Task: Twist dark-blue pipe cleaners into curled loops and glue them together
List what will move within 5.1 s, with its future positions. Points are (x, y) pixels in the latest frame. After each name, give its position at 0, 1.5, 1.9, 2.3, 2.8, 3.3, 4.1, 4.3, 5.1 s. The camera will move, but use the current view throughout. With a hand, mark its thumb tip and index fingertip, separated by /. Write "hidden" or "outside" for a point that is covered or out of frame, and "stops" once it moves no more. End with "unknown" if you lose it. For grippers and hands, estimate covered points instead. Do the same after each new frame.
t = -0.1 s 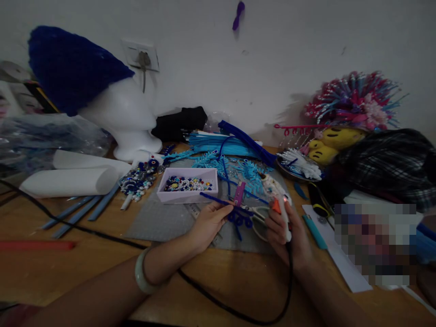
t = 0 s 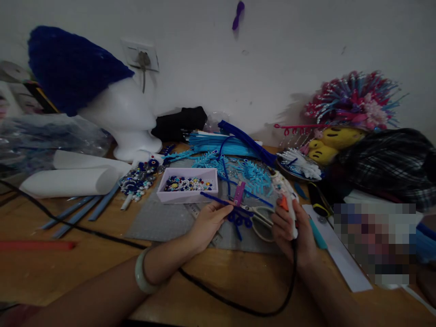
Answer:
white hot glue gun: (285, 195) (274, 204) (277, 203) (274, 204) (273, 204) (276, 200) (277, 202) (282, 202) (283, 201)
curled dark-blue pipe cleaner: (239, 219) (220, 196) (220, 196) (221, 197) (219, 196) (216, 195) (244, 215) (247, 216) (246, 219)
straight dark-blue pipe cleaner: (225, 203) (201, 187) (201, 187) (202, 188) (200, 186) (199, 186) (223, 213) (226, 214) (232, 219)
left hand: (234, 207)/(233, 205) (211, 188)/(212, 185) (210, 188)/(211, 185) (211, 189)/(213, 187) (211, 188)/(211, 185) (210, 187)/(210, 184) (232, 212)/(234, 211) (235, 214)/(236, 213) (238, 216)/(233, 213)
right hand: (292, 200)/(286, 206) (273, 210)/(274, 237) (276, 210)/(276, 238) (272, 211)/(274, 238) (273, 211)/(273, 235) (275, 206)/(275, 231) (255, 216)/(261, 211) (258, 213)/(264, 212) (259, 212)/(267, 212)

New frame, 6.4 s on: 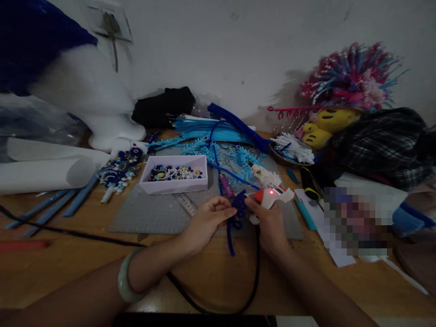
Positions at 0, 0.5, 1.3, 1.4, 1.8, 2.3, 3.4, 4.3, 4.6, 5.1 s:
straight dark-blue pipe cleaner: (230, 218) (229, 218) (229, 215) (228, 213) (231, 205) (232, 208) (226, 219) (228, 211) stops
left hand: (237, 209)/(228, 208) (236, 209)/(229, 205) (234, 206)/(230, 202) (233, 206)/(228, 202) (235, 207)/(230, 204) (229, 207)/(234, 207) (232, 210)/(238, 210) (237, 217)/(236, 209) stops

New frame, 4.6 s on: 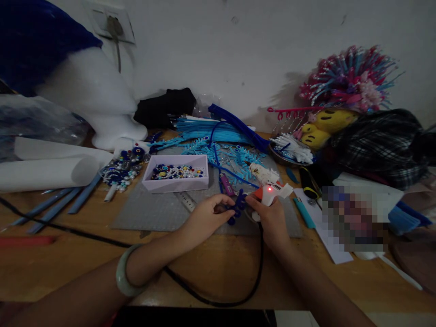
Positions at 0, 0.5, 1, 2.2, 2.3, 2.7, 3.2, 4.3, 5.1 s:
white hot glue gun: (268, 185) (266, 185) (265, 186) (263, 185) (263, 185) (264, 185) (274, 186) (255, 194) (254, 194)
curled dark-blue pipe cleaner: (236, 210) (235, 210) (235, 210) (235, 211) (235, 211) (235, 211) (246, 215) (243, 234) (244, 237)
straight dark-blue pipe cleaner: (228, 208) (228, 206) (229, 207) (230, 207) (230, 207) (230, 207) (228, 199) (215, 182) (216, 182)
left hand: (234, 212)/(234, 206) (231, 209)/(235, 206) (231, 210)/(235, 205) (229, 210)/(236, 205) (229, 211)/(236, 205) (229, 210)/(236, 205) (223, 206)/(231, 197) (211, 185)/(213, 185) (211, 187)/(212, 189)
right hand: (247, 196)/(253, 198) (246, 196)/(252, 198) (245, 197)/(251, 198) (245, 196)/(253, 195) (245, 196)/(252, 196) (246, 196)/(253, 196) (254, 197)/(261, 200) (242, 213)/(248, 216) (242, 216)/(248, 219)

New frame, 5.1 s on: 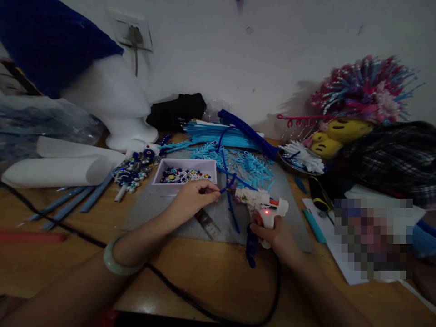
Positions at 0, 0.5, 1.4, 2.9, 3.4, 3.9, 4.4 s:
white hot glue gun: (263, 203) (266, 203) (271, 200) (329, 201) (309, 202) (297, 201) (293, 197)
curled dark-blue pipe cleaner: (251, 247) (253, 245) (256, 242) (291, 214) (283, 218) stops
straight dark-blue pipe cleaner: (224, 189) (224, 190) (226, 192) (232, 198) (232, 199) (233, 201) (235, 203)
left hand: (220, 194)/(220, 195) (220, 194)/(220, 194) (222, 196)/(222, 197) (226, 203)/(226, 203) (226, 206)/(227, 204) (226, 207)/(228, 206) (229, 209)/(230, 207)
right hand: (250, 225)/(256, 229) (253, 225)/(256, 225) (255, 221)/(262, 225) (297, 202)/(300, 202) (289, 207)/(297, 213) (296, 202)/(297, 215) (286, 210)/(281, 204)

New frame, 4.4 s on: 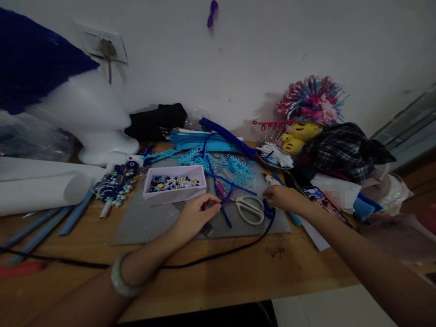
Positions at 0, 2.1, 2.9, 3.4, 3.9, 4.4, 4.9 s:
curled dark-blue pipe cleaner: (268, 208) (228, 205) (229, 205) (228, 203) (227, 203) (227, 201) (223, 194)
left hand: (220, 206)/(221, 204) (216, 210)/(221, 219) (224, 210)/(221, 222) (223, 210)/(221, 222) (222, 209)/(217, 223) (220, 211)/(216, 223) (216, 206)/(216, 213)
right hand: (268, 201)/(264, 197) (234, 192)/(235, 195) (232, 191)/(235, 196) (232, 192)/(234, 196) (230, 191)/(231, 195) (230, 191)/(232, 196) (226, 194)/(227, 194)

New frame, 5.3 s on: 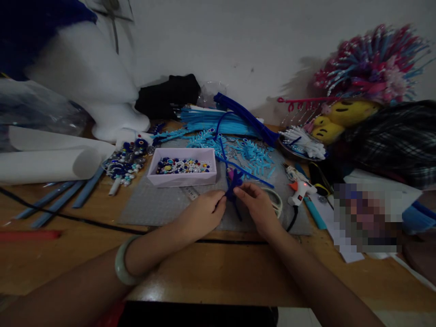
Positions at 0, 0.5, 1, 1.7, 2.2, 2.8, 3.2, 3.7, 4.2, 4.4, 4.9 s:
curled dark-blue pipe cleaner: (236, 183) (237, 183) (237, 182) (237, 183) (240, 193) (243, 204) (243, 205) (243, 204) stops
straight dark-blue pipe cleaner: (228, 193) (230, 193) (230, 191) (230, 192) (233, 197) (236, 206) (236, 206) (236, 205) (233, 203) stops
left hand: (224, 198)/(224, 208) (226, 199)/(224, 211) (226, 197)/(223, 211) (227, 199)/(222, 212) (231, 202)/(231, 214) (233, 211)/(232, 224) (234, 211)/(233, 225) (234, 210)/(234, 223) (239, 210)/(229, 217) (238, 210)/(226, 217) (237, 211)/(226, 211)
right hand: (234, 189)/(238, 191) (236, 188)/(239, 193) (236, 187)/(238, 192) (230, 193)/(234, 192) (242, 184)/(242, 181) (250, 186)/(245, 180) (250, 193)/(243, 183) (247, 190)/(242, 184) stops

